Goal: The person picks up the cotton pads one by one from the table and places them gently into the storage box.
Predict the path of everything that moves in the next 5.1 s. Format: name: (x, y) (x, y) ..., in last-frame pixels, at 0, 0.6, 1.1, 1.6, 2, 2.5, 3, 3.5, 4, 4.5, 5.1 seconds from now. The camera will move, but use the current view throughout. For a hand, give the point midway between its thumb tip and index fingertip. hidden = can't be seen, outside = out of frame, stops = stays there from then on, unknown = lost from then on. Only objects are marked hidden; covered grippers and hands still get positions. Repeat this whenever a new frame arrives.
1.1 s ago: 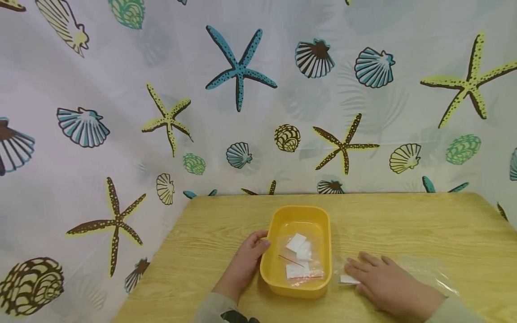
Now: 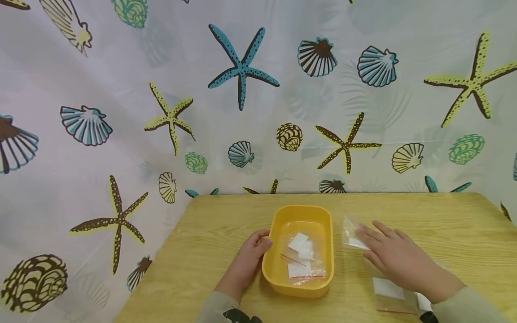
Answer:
cotton pad in clear zip bag: (356, 240) (336, 234) (321, 233) (303, 233) (298, 235) (304, 244) stops
right hand: (335, 234) (317, 228) (304, 227) (289, 226) (284, 226) (286, 228) (296, 231) (315, 239) (338, 250) (356, 269) (358, 277)

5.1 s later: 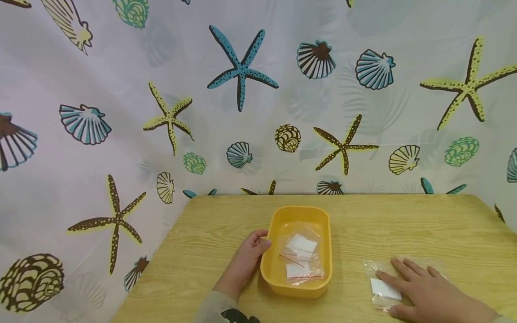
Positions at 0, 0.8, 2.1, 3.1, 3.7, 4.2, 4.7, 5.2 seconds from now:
cotton pad in clear zip bag: (386, 288) (388, 280) (372, 259) (338, 244) (323, 236) (312, 230) (302, 226) (299, 238)
right hand: (355, 277) (359, 268) (345, 250) (317, 236) (304, 230) (295, 224) (285, 222) unknown

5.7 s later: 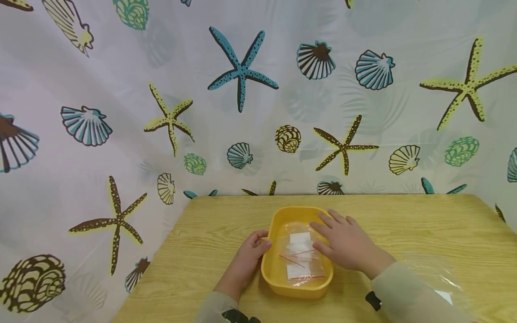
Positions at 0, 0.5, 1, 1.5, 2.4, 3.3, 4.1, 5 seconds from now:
cotton pad in clear zip bag: (442, 295) (442, 295) (442, 295) (442, 295) (442, 295) (427, 297) (430, 285) (436, 263)
right hand: (293, 226) (306, 233) (322, 240) (350, 249) (397, 270) (395, 269) (393, 269) (395, 262)

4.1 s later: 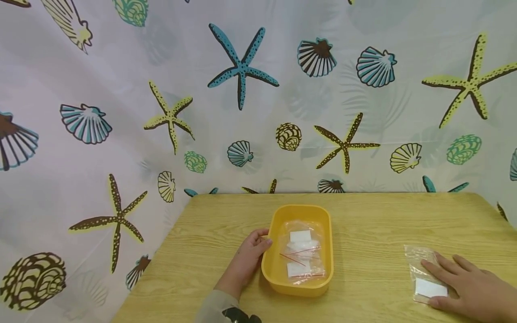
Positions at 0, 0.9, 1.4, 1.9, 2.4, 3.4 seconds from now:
cotton pad in clear zip bag: (431, 286) (435, 265) (414, 257) (378, 242) (349, 238) (299, 229)
right hand: (393, 267) (396, 261) (390, 255) (353, 239) (321, 231) (280, 222)

